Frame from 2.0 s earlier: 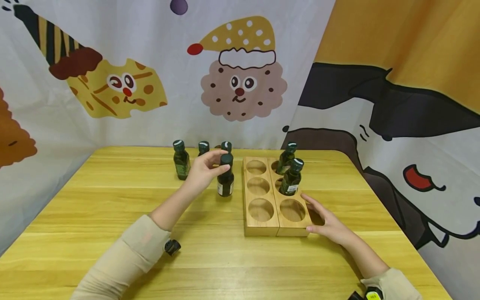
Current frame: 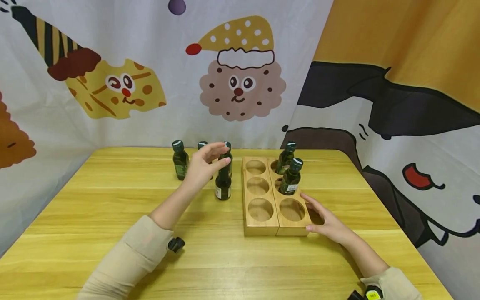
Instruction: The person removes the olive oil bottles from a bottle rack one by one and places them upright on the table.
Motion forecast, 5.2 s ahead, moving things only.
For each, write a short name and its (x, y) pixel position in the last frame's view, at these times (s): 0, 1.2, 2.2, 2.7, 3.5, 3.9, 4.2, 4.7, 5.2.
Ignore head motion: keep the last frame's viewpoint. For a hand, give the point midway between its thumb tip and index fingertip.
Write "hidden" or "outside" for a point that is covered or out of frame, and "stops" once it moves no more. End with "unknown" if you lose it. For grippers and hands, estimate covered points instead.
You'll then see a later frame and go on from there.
small dark green olive oil bottle: (291, 178) (291, 178) (293, 178) (293, 178) (294, 173) (294, 174) (287, 177) (271, 175) (250, 176)
left hand: (229, 152) (292, 162) (301, 161) (302, 162) (304, 153) (306, 152) (300, 154) (282, 152) (260, 154)

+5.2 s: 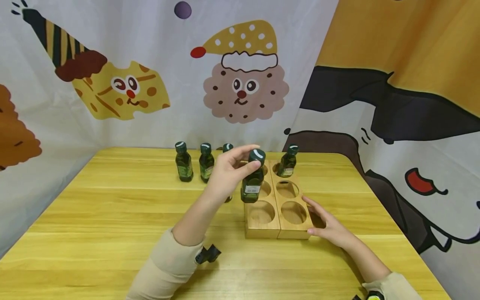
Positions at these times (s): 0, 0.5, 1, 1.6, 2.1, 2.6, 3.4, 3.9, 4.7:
small dark green olive oil bottle: (253, 178) (234, 172) (215, 165) (205, 164) (201, 170) (204, 176) (204, 181) stops
left hand: (262, 156) (239, 148) (218, 141) (206, 140) (202, 148) (205, 156) (206, 162) (205, 164) (205, 159)

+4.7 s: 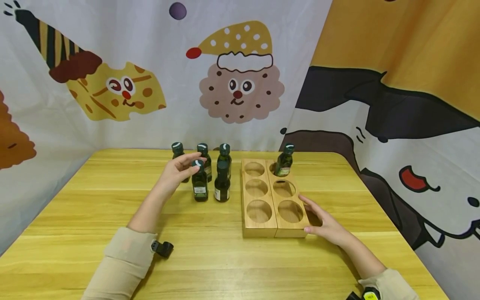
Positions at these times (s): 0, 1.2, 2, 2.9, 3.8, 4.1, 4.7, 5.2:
small dark green olive oil bottle: (284, 162) (284, 162) (284, 162) (286, 162) (285, 155) (283, 153) (265, 166) (234, 169)
left hand: (201, 159) (270, 150) (285, 146) (292, 147) (292, 135) (291, 132) (273, 141) (238, 144)

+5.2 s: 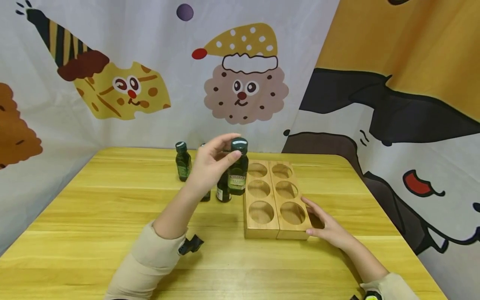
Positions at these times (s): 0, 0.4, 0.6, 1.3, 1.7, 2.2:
small dark green olive oil bottle: (238, 169) (210, 165) (198, 164) (175, 160) (173, 163) (173, 170)
left hand: (242, 145) (209, 139) (196, 137) (171, 134) (169, 140) (170, 149)

